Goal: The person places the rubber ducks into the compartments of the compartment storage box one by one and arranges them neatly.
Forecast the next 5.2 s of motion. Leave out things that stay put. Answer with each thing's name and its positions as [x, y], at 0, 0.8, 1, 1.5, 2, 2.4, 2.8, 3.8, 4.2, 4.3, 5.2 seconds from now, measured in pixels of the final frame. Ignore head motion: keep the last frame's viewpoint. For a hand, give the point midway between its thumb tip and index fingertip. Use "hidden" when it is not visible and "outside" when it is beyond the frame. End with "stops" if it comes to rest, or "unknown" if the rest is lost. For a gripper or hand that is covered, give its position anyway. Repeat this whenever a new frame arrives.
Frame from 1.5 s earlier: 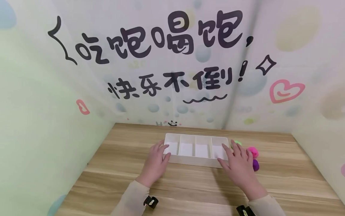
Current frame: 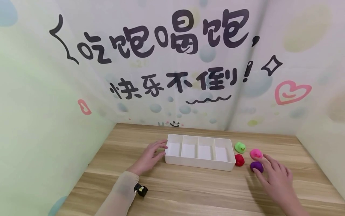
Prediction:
purple rubber duck: [257, 167] [257, 167] [257, 167] [257, 167] [256, 168] [255, 167] [252, 159] [225, 147] [207, 147] [205, 147] [188, 145]
right hand: [253, 164] [257, 165] [256, 165] [256, 168] [256, 167] [255, 165] [252, 158] [224, 148] [207, 146] [204, 146] [187, 145]

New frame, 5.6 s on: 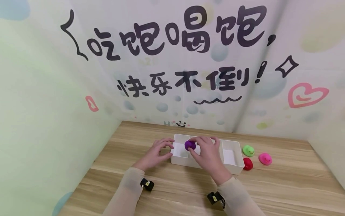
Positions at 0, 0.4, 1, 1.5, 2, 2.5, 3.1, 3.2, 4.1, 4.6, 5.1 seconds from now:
purple rubber duck: [190, 145] [186, 144] [183, 145] [182, 147] [181, 149] stops
right hand: [189, 145] [184, 143] [181, 146] [179, 148] [179, 149] [179, 150] [181, 146] [183, 146] [204, 154] [219, 153] [233, 155]

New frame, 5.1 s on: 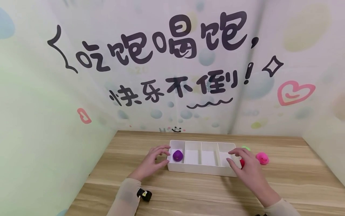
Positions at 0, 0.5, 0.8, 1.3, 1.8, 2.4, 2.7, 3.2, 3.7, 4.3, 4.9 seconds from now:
red rubber duck: [243, 163] [243, 163] [243, 163] [245, 165] [245, 165] [246, 165] [247, 164] [247, 163] [248, 159] [245, 154] [231, 153]
right hand: [228, 157] [241, 157] [243, 161] [243, 166] [243, 166] [244, 166] [246, 164] [246, 162] [248, 159] [244, 154] [231, 153]

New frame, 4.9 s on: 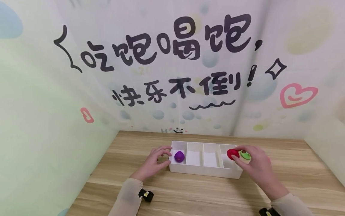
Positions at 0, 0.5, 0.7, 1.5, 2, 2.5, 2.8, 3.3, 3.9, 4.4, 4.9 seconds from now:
red rubber duck: [233, 154] [221, 154] [217, 153] [204, 152] [198, 152] [194, 156] stops
right hand: [233, 154] [221, 154] [218, 154] [205, 152] [198, 152] [193, 155] [193, 157] [193, 158] [192, 156] [198, 154] [206, 156]

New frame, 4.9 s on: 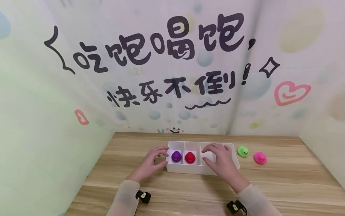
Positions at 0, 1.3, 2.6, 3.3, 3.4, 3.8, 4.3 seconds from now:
right hand: [202, 155] [229, 159] [256, 159] [258, 156] stops

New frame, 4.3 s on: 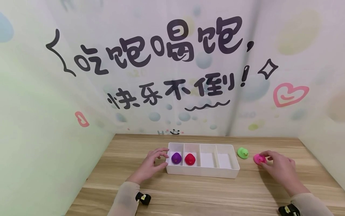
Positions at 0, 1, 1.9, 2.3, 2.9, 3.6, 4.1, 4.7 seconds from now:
pink rubber duck: [259, 159] [255, 153] [237, 147] [225, 148] [211, 151] [208, 157] stops
right hand: [258, 159] [252, 152] [235, 148] [223, 149] [210, 152] [207, 157] stops

